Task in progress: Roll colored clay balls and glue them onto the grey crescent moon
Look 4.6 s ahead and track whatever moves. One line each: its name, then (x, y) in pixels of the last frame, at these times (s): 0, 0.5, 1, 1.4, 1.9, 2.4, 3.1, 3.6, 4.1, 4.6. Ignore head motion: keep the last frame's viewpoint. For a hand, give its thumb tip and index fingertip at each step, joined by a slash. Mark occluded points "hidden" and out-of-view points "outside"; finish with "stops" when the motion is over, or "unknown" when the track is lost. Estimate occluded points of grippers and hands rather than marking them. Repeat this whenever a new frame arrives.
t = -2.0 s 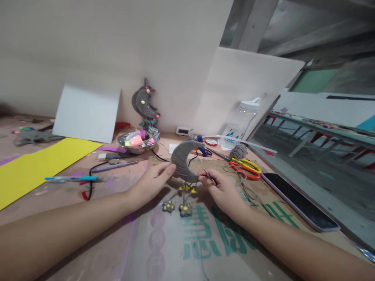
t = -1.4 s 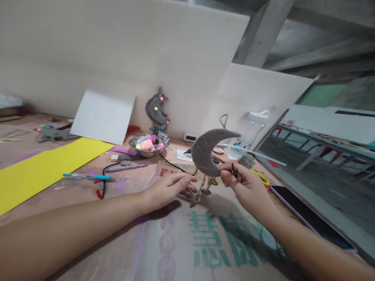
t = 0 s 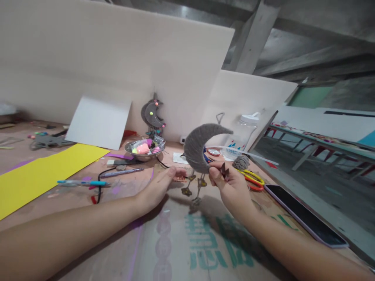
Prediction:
grey yarn-wrapped crescent moon with dangling charms: (194, 148) (186, 161) (188, 163) (184, 166) (184, 166) (184, 162) (177, 138) (177, 143) (169, 139) (160, 123)
pink thread snips: (224, 173) (213, 185) (216, 192) (215, 196) (214, 194) (211, 187) (215, 186) (207, 192) (207, 191) (209, 182)
left hand: (177, 164)/(187, 174) (187, 168)/(183, 177) (187, 171)/(181, 180) (192, 175)/(186, 171) (190, 173)/(184, 173) (186, 165)/(181, 172) (180, 144)/(174, 153) (181, 145)/(174, 152) (172, 139)/(165, 149) (163, 125)/(155, 136)
right hand: (210, 168)/(207, 170) (202, 180)/(199, 186) (203, 184)/(201, 189) (200, 187)/(198, 192) (200, 186)/(198, 192) (196, 184)/(192, 173) (203, 179)/(192, 179) (198, 185)/(182, 182) (195, 184)/(180, 182) (198, 179)/(189, 181)

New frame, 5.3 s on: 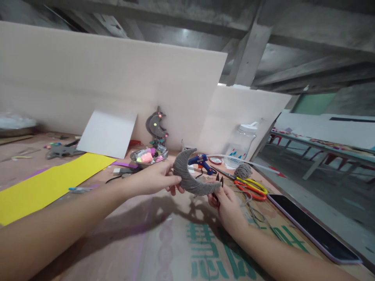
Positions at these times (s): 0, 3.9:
grey yarn-wrapped crescent moon with dangling charms: (183, 173) (182, 199)
left hand: (183, 180)/(185, 178) (179, 183)/(170, 195)
right hand: (213, 182)/(209, 190) (252, 203)/(249, 195)

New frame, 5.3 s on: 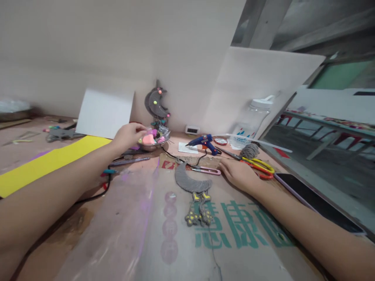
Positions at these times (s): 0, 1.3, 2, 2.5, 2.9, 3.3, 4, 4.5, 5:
small bag of pink clay: (148, 140) (192, 163) (193, 169) (193, 173) (191, 176) stops
loose strand of grey yarn: hidden (294, 227) (297, 228) hidden hidden hidden outside (244, 253) (295, 172)
left hand: (148, 131)/(148, 131) (186, 153)/(179, 158) unknown
right hand: (221, 164)/(219, 167) (231, 155)/(229, 167) (247, 152)/(242, 162) (228, 185)/(219, 182) (249, 277)/outside (247, 211)/(234, 185) (244, 191)/(237, 184) (238, 216)/(238, 218) (262, 118)/(261, 127)

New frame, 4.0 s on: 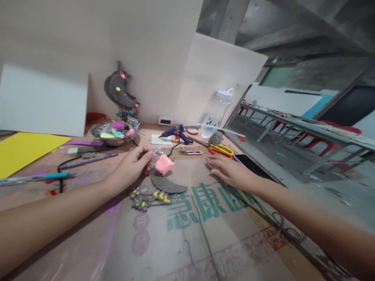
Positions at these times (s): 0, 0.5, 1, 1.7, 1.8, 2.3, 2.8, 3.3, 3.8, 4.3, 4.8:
loose strand of grey yarn: (278, 220) (210, 223) (245, 152) (197, 177) (191, 168) (179, 155) (235, 178) (228, 176) (263, 186) (270, 209) (238, 152)
right hand: (210, 173)/(206, 167) (205, 194)/(206, 196) (222, 106)/(222, 115) (197, 167)/(200, 170) (192, 157)/(194, 159) (129, 121)/(123, 115) (216, 162)/(218, 159) (222, 161)/(223, 161) (227, 143)/(225, 141) (258, 204)/(261, 200) (230, 132)/(232, 137)

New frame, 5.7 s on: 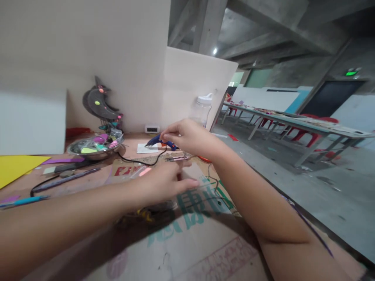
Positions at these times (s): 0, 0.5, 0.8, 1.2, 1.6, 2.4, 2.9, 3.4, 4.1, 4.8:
small bag of pink clay: (145, 172) (145, 172) (145, 172) (145, 172) (147, 175) (142, 161) (148, 163) stops
loose strand of grey yarn: (208, 172) (200, 174) (201, 145) (191, 151) (190, 151) stops
left hand: (196, 181)/(194, 172) (206, 165)/(200, 169) (199, 146)/(200, 147) (163, 157)/(157, 160) (142, 170)/(138, 170) (133, 151)/(123, 158) (150, 163)/(146, 171) (150, 171)/(150, 173) stops
right hand: (165, 136)/(163, 143) (186, 140)/(193, 147) (209, 136)/(214, 142) (191, 146)/(197, 151) (160, 167)/(164, 172) (144, 180)/(142, 180) (148, 167)/(150, 172) (147, 169)/(152, 172) (153, 167)/(152, 171) (148, 167)/(152, 169)

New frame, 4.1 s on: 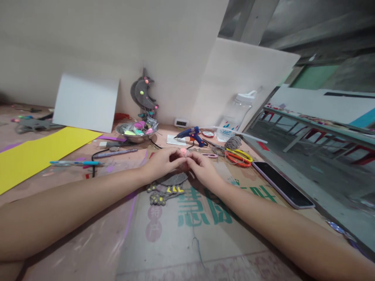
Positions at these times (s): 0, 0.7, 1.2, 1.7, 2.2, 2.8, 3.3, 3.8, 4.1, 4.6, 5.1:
left hand: (185, 160)/(183, 162) (184, 159)/(182, 163) (183, 161)/(180, 164) (184, 165)/(179, 167) (184, 165)/(179, 166) (180, 165)/(178, 169) (181, 157)/(173, 163) (176, 160)/(184, 144) (180, 161)/(187, 148) (179, 162)/(189, 152) (180, 161)/(188, 152)
right hand: (186, 159)/(184, 163) (183, 158)/(185, 161) (184, 158)/(184, 164) (185, 161)/(185, 166) (185, 161)/(186, 166) (185, 165)/(184, 169) (190, 159)/(193, 162) (192, 158)/(181, 151) (191, 155)/(185, 154) (188, 158)/(184, 157) (188, 158)/(186, 158)

